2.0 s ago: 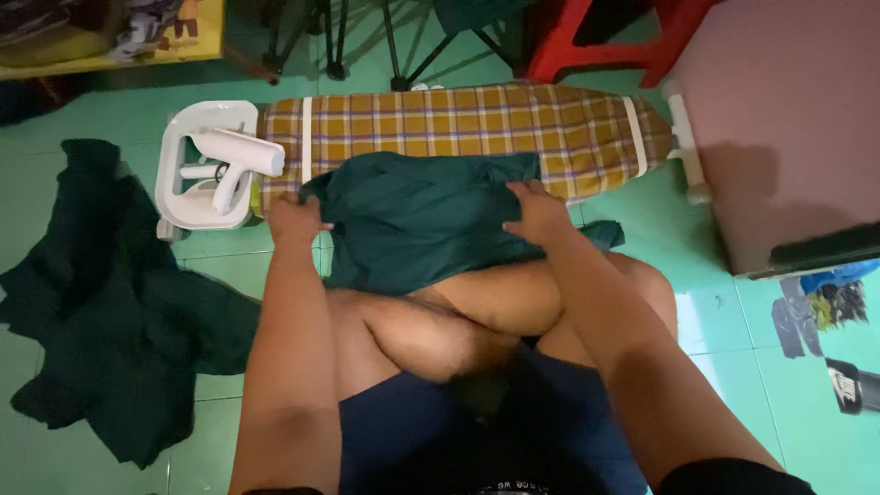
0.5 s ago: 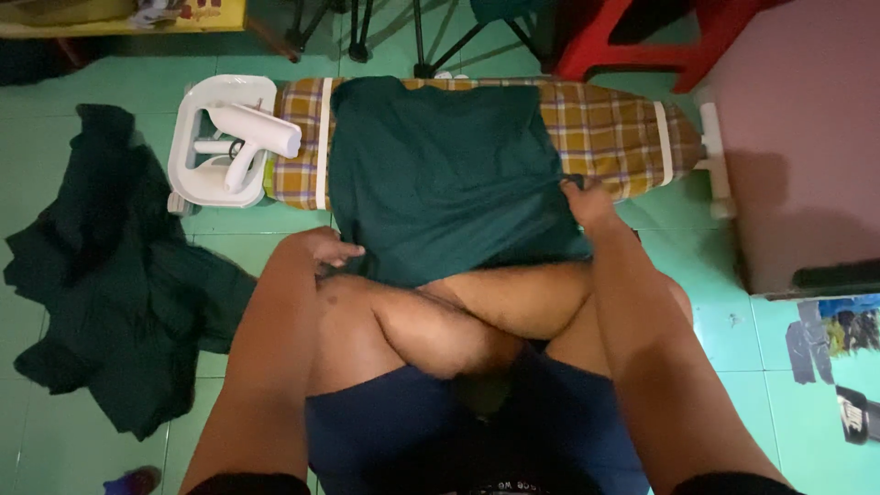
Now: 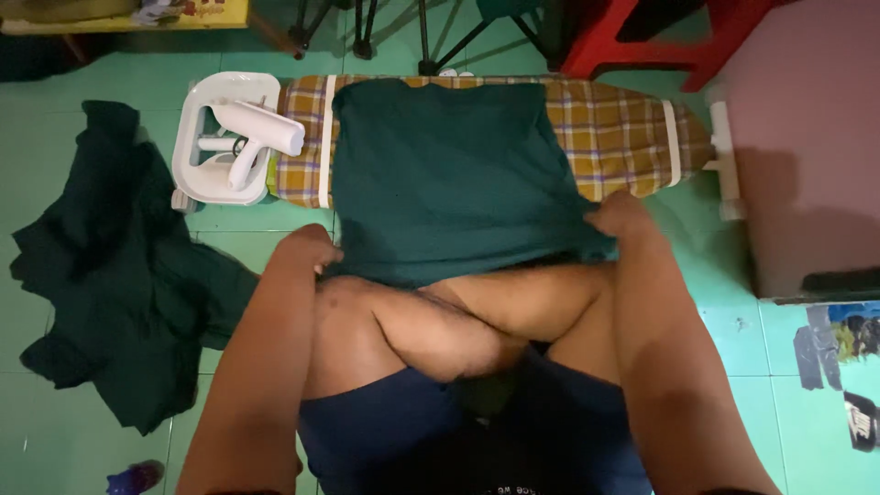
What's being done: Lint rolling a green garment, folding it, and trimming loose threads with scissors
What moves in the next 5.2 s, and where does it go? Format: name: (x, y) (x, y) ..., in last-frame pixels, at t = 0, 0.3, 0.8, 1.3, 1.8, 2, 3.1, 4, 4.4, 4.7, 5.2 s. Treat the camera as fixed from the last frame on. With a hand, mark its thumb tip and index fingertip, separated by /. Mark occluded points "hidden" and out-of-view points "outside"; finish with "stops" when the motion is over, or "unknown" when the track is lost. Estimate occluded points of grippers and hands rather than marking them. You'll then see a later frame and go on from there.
dark green shirt: (451, 186) (450, 184) (453, 186) (455, 178) (451, 187) (452, 188) (466, 187) (458, 176) (463, 174) stops
left hand: (344, 265)/(327, 268) (353, 169)/(343, 172) (327, 79)/(329, 93) (381, 163)/(360, 189) (352, 268)/(325, 255) (348, 253)/(321, 248) (340, 93)/(331, 96) (384, 274)/(370, 248) (391, 251)/(378, 243) (378, 218)/(369, 222) (378, 231)/(355, 238)
right hand: (578, 215)/(608, 213) (557, 186)/(568, 167) (549, 173)/(566, 160) (567, 173)/(577, 172) (577, 236)/(593, 232) (577, 192)/(595, 200) (587, 92)/(599, 93) (539, 225)/(546, 217) (532, 254)/(530, 235) (532, 233)/(539, 230) (563, 158)/(572, 165)

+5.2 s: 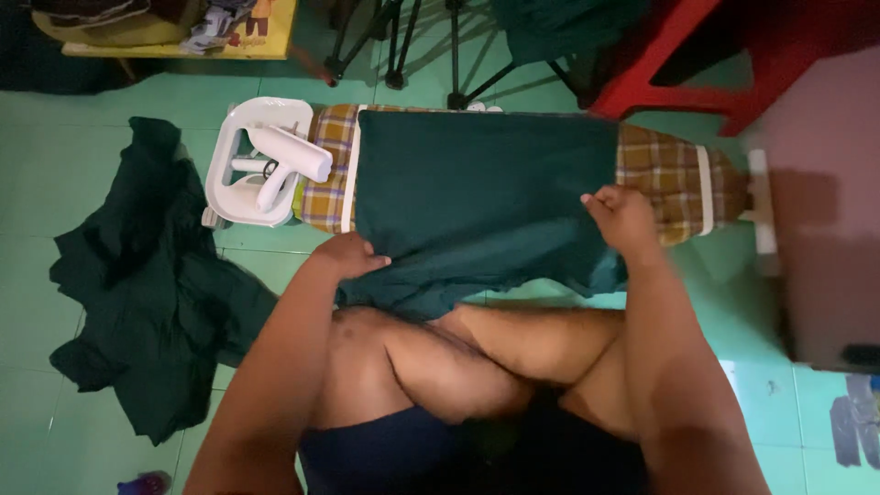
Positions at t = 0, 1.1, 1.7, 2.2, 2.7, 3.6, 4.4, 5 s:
dark green shirt: (484, 213) (509, 205) (528, 176) (523, 175) stops
left hand: (390, 263)/(368, 267) (441, 158)/(438, 167) (499, 218)/(502, 227) (504, 216)/(511, 186) (501, 212)/(507, 201) (508, 217)/(511, 217) (518, 219)/(511, 208) (511, 218)/(512, 216)
right hand: (584, 201)/(593, 208) (577, 194)/(582, 185) (510, 231)/(510, 209) (522, 229)/(528, 225) (521, 226)/(525, 220) (515, 221)/(515, 212) (525, 213)/(522, 219) (529, 203)/(524, 209)

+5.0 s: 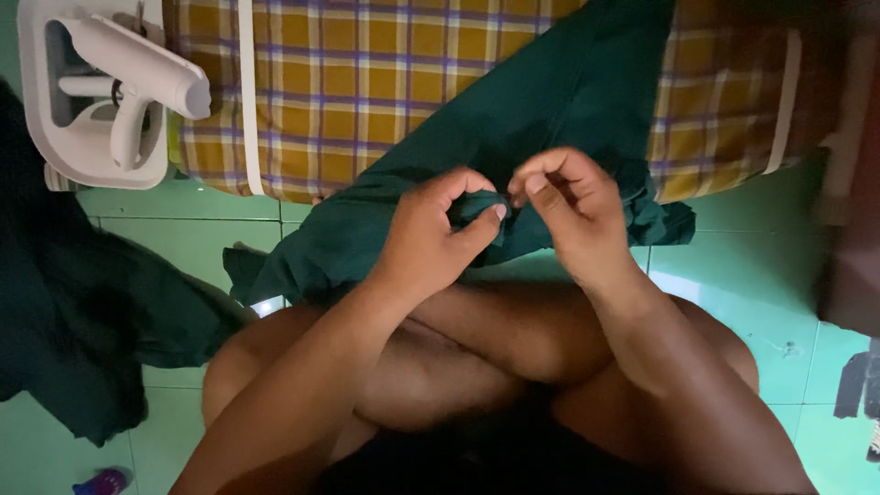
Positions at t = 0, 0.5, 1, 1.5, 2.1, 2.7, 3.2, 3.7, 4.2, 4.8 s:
dark green shirt: (516, 131) (516, 134) (517, 135) (516, 133) (519, 137) (473, 181) (464, 170) (479, 158) (483, 119) (497, 125)
black-handled scissors: (120, 88) (120, 88) (120, 88) (120, 88) (120, 88) (120, 88) (109, 89) (9, 90) (525, 132) (551, 155)
left hand: (500, 204)/(500, 200) (498, 208)/(500, 197) (500, 209)/(501, 200) (501, 204)/(503, 198) (494, 197)/(499, 184) (117, 112)/(102, 126) (127, 87)/(121, 111) outside/(1, 90) (470, 160)/(480, 154) (486, 194)/(489, 160)
right hand: (529, 176)/(520, 182) (506, 196)/(507, 198) (507, 192)/(506, 202) (511, 188)/(509, 198) (492, 216)/(501, 217) (513, 196)/(520, 194) (521, 196)/(523, 196) (505, 183)/(515, 188) (513, 166)/(509, 163) (513, 177)/(509, 181)

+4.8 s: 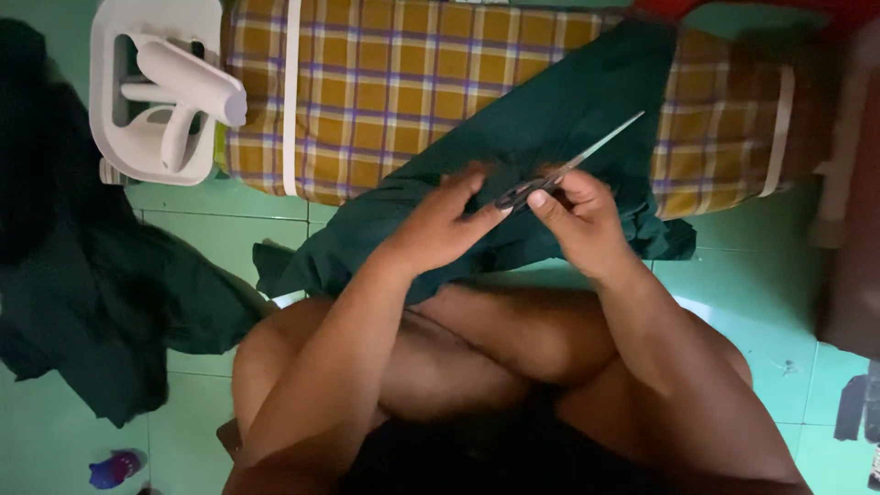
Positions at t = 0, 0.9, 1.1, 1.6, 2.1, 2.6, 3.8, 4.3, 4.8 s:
dark green shirt: (516, 144) (518, 157) (519, 159) (512, 154) (507, 164) (519, 160) stops
black-handled scissors: (564, 170) (575, 136) (571, 130) (593, 144) (554, 151) (569, 147) (568, 148) (569, 152) (567, 156)
left hand: (503, 206)/(507, 176) (492, 164)/(494, 122) (492, 164)/(498, 136) (500, 180)/(478, 202) (517, 207)/(502, 215) (515, 194)/(519, 191) (500, 203)/(512, 171) (497, 184)/(501, 179) (502, 183)/(509, 185)
right hand: (529, 191)/(524, 194) (576, 158)/(576, 154) (581, 159)/(574, 146) (544, 183)/(572, 129) (519, 195)/(552, 144) (528, 186)/(562, 138) (528, 184)/(561, 139) (531, 186)/(569, 140) (520, 191)/(564, 142)

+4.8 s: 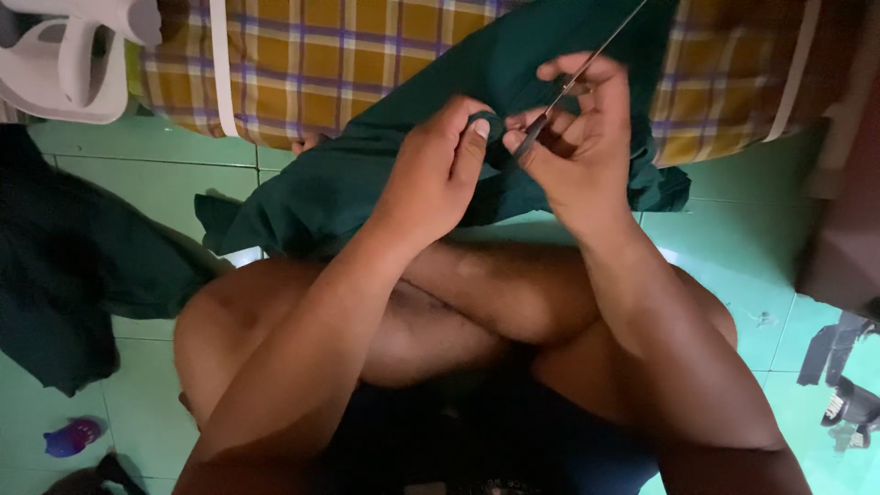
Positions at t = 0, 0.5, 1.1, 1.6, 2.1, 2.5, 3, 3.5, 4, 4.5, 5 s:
dark green shirt: (502, 99) (504, 105) (466, 119) stops
black-handled scissors: (567, 89) (575, 78) (487, 123) (483, 117) (483, 117) (481, 118) (483, 116) (483, 113) stops
left hand: (484, 124)/(492, 128) (471, 111)/(481, 110) (437, 80)/(451, 81) (446, 81)/(456, 96) (446, 82)/(455, 93) (442, 79)/(453, 84) (449, 81)/(458, 92) (450, 83)/(456, 92) (450, 84)/(457, 89) (447, 81)/(456, 88) (438, 75)/(449, 89)
right hand: (506, 135)/(562, 73) (527, 120)/(563, 71) (477, 168)/(484, 138) (476, 168)/(481, 138) (475, 166)/(480, 141) (474, 167)/(481, 138) (474, 167)/(479, 141) (475, 163)/(482, 139) stops

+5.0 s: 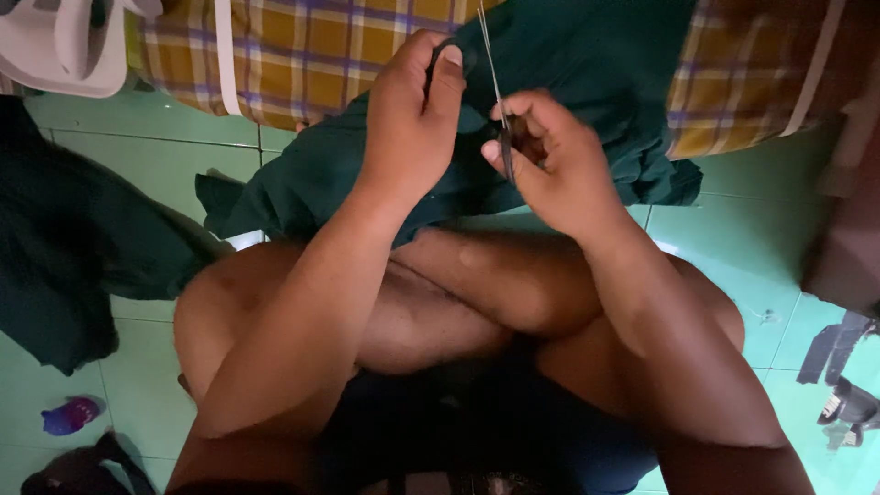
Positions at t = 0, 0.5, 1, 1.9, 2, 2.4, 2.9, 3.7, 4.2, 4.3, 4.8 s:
left hand: (453, 56)/(463, 71) (447, 54)/(456, 84) (454, 59)/(475, 72) (454, 61)/(473, 72) (454, 58)/(472, 71) (460, 59)/(473, 58) (465, 62)/(470, 48) (462, 59)/(464, 48) (470, 61)/(471, 56) stops

